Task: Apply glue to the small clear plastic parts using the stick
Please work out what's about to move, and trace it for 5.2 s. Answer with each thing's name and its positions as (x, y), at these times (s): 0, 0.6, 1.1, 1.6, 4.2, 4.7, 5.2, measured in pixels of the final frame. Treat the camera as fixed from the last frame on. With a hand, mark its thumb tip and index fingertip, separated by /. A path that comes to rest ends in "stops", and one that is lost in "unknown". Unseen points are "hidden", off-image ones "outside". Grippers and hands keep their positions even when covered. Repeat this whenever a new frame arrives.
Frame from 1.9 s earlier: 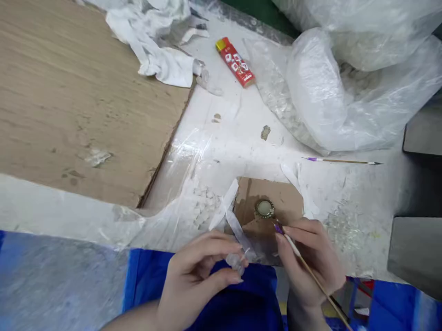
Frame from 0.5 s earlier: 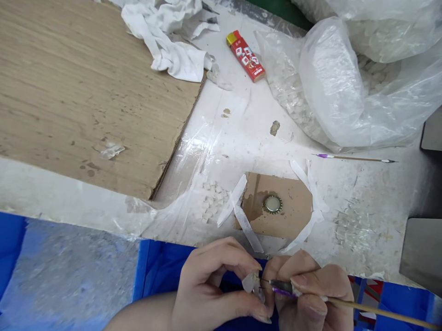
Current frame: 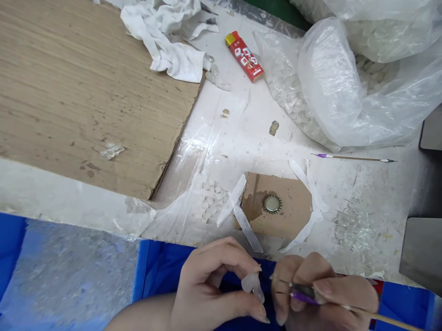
wooden glue stick with purple tip: (349, 307) (300, 288) (299, 288) (298, 286) (300, 274) (333, 298) (364, 321)
small clear plastic part: (253, 286) (259, 292) (260, 295) (262, 298) (262, 296) (119, 149) (134, 156)
left hand: (281, 321)/(268, 272) (282, 326)/(279, 279) (280, 330)/(292, 281) outside/(293, 277) (265, 301)/(281, 295) (101, 153)/(113, 148) (204, 222)/(217, 219)
right hand: (341, 313)/(314, 295) (271, 300)/(256, 294) (258, 311)/(258, 310) (254, 307)/(261, 312) (288, 309)/(277, 301) unknown

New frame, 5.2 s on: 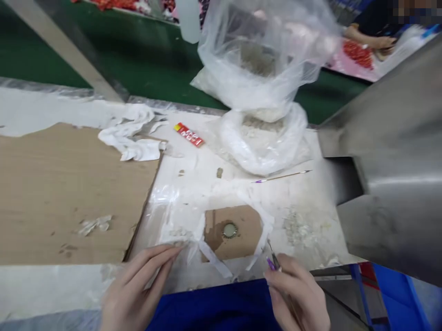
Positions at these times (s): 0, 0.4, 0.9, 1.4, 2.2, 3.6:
wooden glue stick with purple tip: (285, 290) (303, 253) (324, 248) (364, 272) (328, 246) (259, 245)
left hand: (168, 260)/(180, 254) (229, 263)/(242, 259) (236, 243)/(251, 232) (299, 232)/(298, 224) (253, 208)/(264, 212) (216, 231)/(212, 226)
right hand: (267, 284)/(257, 279) (285, 238)/(290, 226) (306, 219)/(301, 213) (347, 231)/(338, 224) (308, 221)/(303, 218) (235, 231)/(228, 231)

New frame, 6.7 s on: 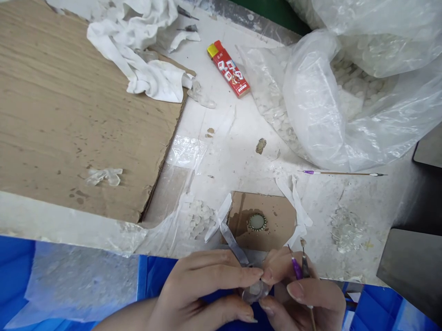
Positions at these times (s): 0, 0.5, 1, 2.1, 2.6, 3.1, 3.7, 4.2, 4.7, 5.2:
wooden glue stick with purple tip: (309, 294) (313, 300) (301, 290) (303, 291) (301, 288) (299, 289) (296, 291) (288, 281) (289, 281) (292, 281)
small clear plastic part: (255, 291) (257, 304) (255, 290) (258, 297) (253, 289) (244, 287) (247, 296) (245, 287) (251, 290) (257, 287)
left hand: (261, 317)/(277, 283) (252, 317)/(274, 303) (243, 288)/(258, 303) (249, 296)/(253, 294) (253, 301)/(262, 284) (247, 283)/(253, 259) (251, 285)/(251, 296) (244, 281)/(242, 282) (233, 276)/(259, 292) (235, 286)/(267, 285)
right hand: (266, 301)/(292, 294) (246, 318)/(257, 305) (247, 308)/(282, 289) (252, 315)/(287, 304) (246, 312)/(277, 310) unknown

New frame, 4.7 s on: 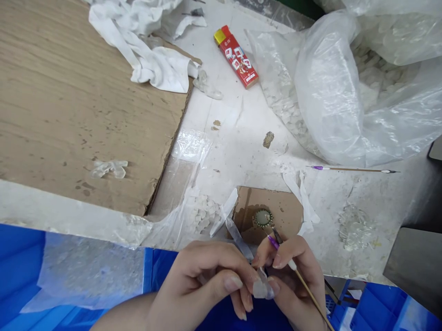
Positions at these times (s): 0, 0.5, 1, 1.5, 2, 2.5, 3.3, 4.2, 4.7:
wooden glue stick with purple tip: (301, 279) (304, 279) (302, 285) (291, 276) (281, 275) (335, 283) (312, 302) (303, 278) (298, 283)
small clear plastic part: (262, 287) (268, 284) (254, 278) (241, 265) (246, 254) (248, 263) (252, 276) (254, 277) (257, 285)
left hand: (245, 272)/(271, 289) (247, 283)/(279, 282) (266, 296)/(269, 283) (250, 277)/(243, 261) (245, 260)/(254, 248) (269, 278)/(269, 250) (286, 299)/(264, 272) (264, 289)/(269, 262) (274, 306)/(281, 272)
right hand: (271, 280)/(274, 270) (269, 275)/(275, 268) (277, 286)/(276, 273) (273, 239)/(271, 239) (270, 234)/(262, 242) (298, 259)/(297, 256) (288, 290)/(288, 297) (270, 266)/(257, 275) (269, 298)/(255, 297)

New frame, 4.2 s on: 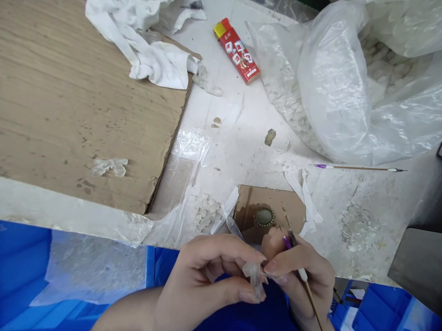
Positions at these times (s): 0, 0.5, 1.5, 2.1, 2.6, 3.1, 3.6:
wooden glue stick with purple tip: (305, 281) (301, 287) (302, 292) (301, 294) (300, 295) (302, 296) (299, 293)
small clear plastic part: (255, 279) (258, 288) (260, 294) (260, 303) (261, 301) (263, 298) hidden
left hand: (265, 292)/(270, 264) (276, 310)/(283, 274) (271, 322)/(289, 291) (260, 310)/(273, 293) (260, 298)/(277, 294) (264, 309)/(292, 293) (262, 308)/(290, 292)
right hand: (271, 268)/(258, 277) (270, 302)/(256, 300) (274, 316)/(268, 313) unknown

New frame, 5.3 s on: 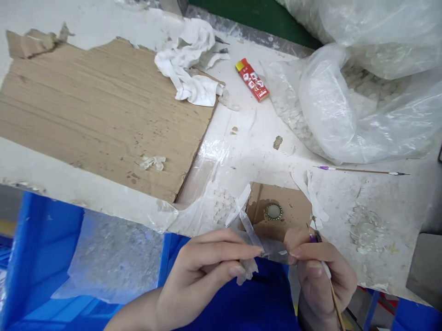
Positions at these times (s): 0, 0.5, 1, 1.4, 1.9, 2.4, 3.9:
wooden glue stick with purple tip: (329, 283) (396, 311) (371, 312) (364, 287) outside (436, 330) (292, 170)
small clear plastic piece: hidden hidden hidden (370, 240) (355, 255) hidden hidden
right hand: (309, 262)/(283, 258) (364, 243)/(349, 231) (349, 233)/(350, 228) (356, 223)/(357, 219) (354, 253)/(376, 257) outside/(412, 255) (257, 183)/(255, 170)

